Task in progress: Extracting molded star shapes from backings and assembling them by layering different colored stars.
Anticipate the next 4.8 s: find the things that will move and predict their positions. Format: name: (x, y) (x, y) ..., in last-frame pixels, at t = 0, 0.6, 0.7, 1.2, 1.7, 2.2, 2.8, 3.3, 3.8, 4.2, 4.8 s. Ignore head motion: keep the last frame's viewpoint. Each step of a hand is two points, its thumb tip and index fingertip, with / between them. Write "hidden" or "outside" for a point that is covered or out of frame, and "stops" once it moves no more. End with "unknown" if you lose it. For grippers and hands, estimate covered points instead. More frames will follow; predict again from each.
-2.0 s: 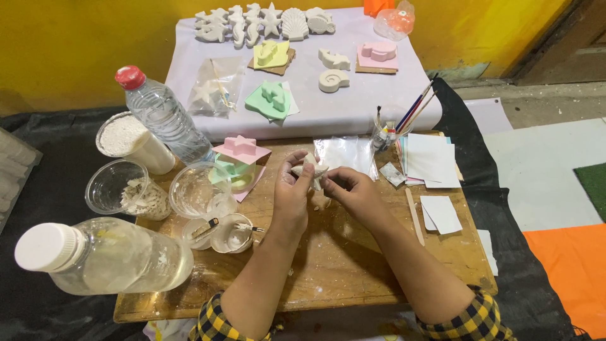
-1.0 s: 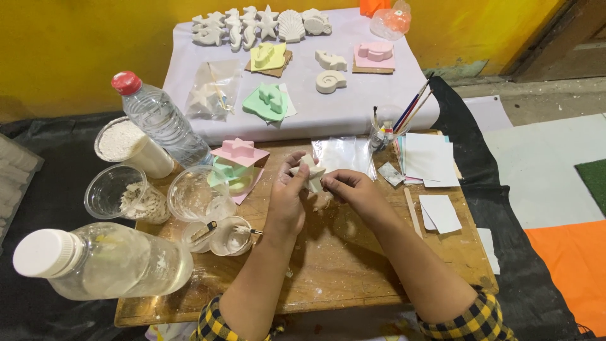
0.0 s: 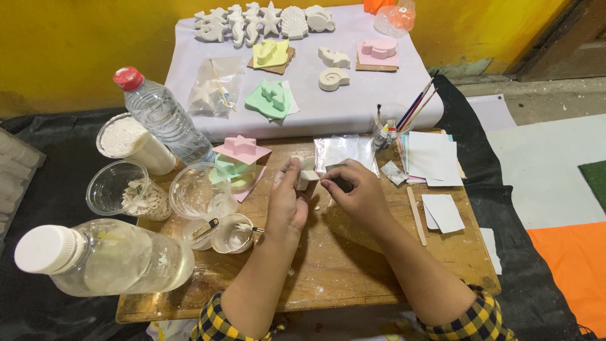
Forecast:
white plaster star: (306, 175) (310, 173) (309, 172) (310, 169) (318, 173) (329, 179) (328, 179) (330, 180) (318, 172) stops
small gray sandpaper piece: (334, 170) (334, 171) (336, 170) (338, 171) (345, 167) (348, 166) hidden hidden (354, 184) (357, 172) (368, 178)
left hand: (296, 161)/(294, 162) (301, 161)/(300, 160) (299, 160)/(301, 161) (304, 158)/(302, 154) (316, 168)/(310, 153) (334, 181)/(325, 157) (327, 177)/(324, 158) (326, 173)/(327, 163) (313, 168)/(312, 160) (310, 164)/(311, 157) (310, 163)/(310, 156)
right hand: (321, 183)/(323, 179) (324, 182)/(324, 179) (323, 181)/(324, 178) (328, 181)/(328, 182) (335, 173)/(335, 181) (338, 183)/(337, 181) (342, 185)/(339, 184) (342, 175)/(344, 176) (347, 171)/(343, 181) (353, 170)/(348, 161) (369, 157)/(355, 155)

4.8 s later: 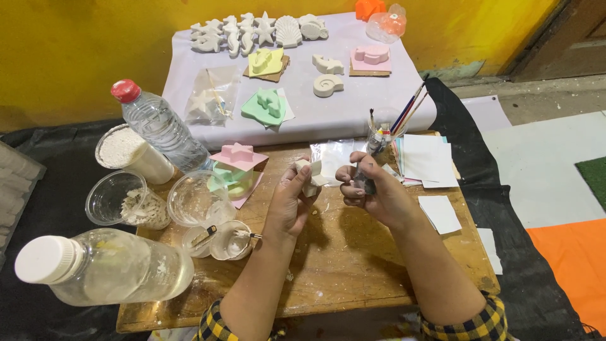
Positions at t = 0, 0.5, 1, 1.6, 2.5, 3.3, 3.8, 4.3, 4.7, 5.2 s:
white plaster star: (311, 176) (312, 176) (311, 175) (314, 177) (313, 176) (326, 186) (326, 184) (327, 184) stops
small gray sandpaper piece: (364, 181) (359, 172) (344, 175) (336, 181) (350, 177) (354, 174) (360, 179) (361, 179) (358, 178) hidden
left hand: (306, 168)/(306, 161) (308, 168)/(307, 162) (307, 167)/(307, 161) (309, 170)/(310, 163) (310, 169)/(309, 163) (320, 176)/(327, 172) (320, 176)/(326, 168) (323, 177)/(328, 168) (326, 180)/(325, 164) (341, 190)/(324, 161)
right hand: (363, 160)/(351, 159) (355, 179)/(360, 159) (340, 184)/(346, 167) (342, 175)/(340, 169) (343, 182)/(349, 183) (341, 168)/(339, 171) (332, 182)/(334, 172) (333, 182)/(336, 174) (336, 188)/(339, 175) (351, 184)/(341, 172)

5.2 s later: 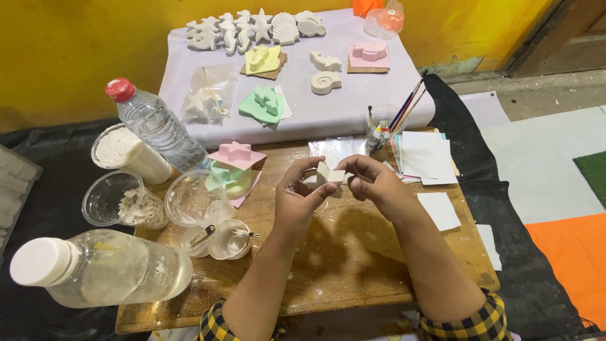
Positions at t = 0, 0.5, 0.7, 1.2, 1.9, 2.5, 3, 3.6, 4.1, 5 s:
white plaster star: (329, 178) (331, 177) (333, 174) (336, 184) (350, 193) (353, 193) (354, 191) (353, 190) (353, 186) (345, 175)
left hand: (340, 188)/(324, 159) (318, 170)/(321, 158) (317, 171)/(320, 158) (327, 177)/(327, 174) (339, 194)/(338, 192) (336, 209)/(333, 210) (329, 179)/(342, 190) (337, 187)/(338, 192) (339, 189)/(338, 191) (320, 177)/(326, 180)
right hand: (351, 182)/(341, 170) (339, 176)/(337, 166) (345, 171)/(339, 156) (345, 182)/(338, 168) (358, 186)/(347, 173) (362, 183)/(349, 169) (362, 180)/(349, 166) (363, 181)/(351, 168) (363, 179)/(351, 165) (356, 168)/(349, 157)

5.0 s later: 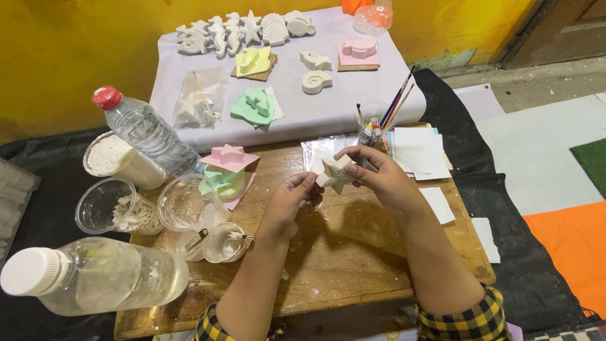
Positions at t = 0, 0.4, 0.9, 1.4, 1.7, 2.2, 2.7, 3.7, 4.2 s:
white plaster star: (335, 173) (331, 182) (331, 182) (328, 183) (329, 184) (331, 180) (335, 175) (314, 167) (318, 174)
small gray sandpaper piece: hidden hidden hidden hidden hidden hidden hidden (348, 173) (352, 158)
left hand: (312, 176)/(317, 179) (319, 179)/(319, 176) (313, 174)/(318, 174) (312, 175)/(316, 176) (314, 172)/(317, 174) (321, 177)/(321, 178) (314, 174)/(321, 180) (287, 161)/(315, 159) (306, 171)/(314, 170)
right hand: (345, 166)/(338, 154) (339, 174)/(331, 164) (338, 174)/(328, 162) (334, 176)/(324, 165) (334, 177)/(323, 165) (339, 171)/(330, 161) (346, 166)/(338, 156) (325, 181)/(331, 157) (356, 158)/(349, 151)

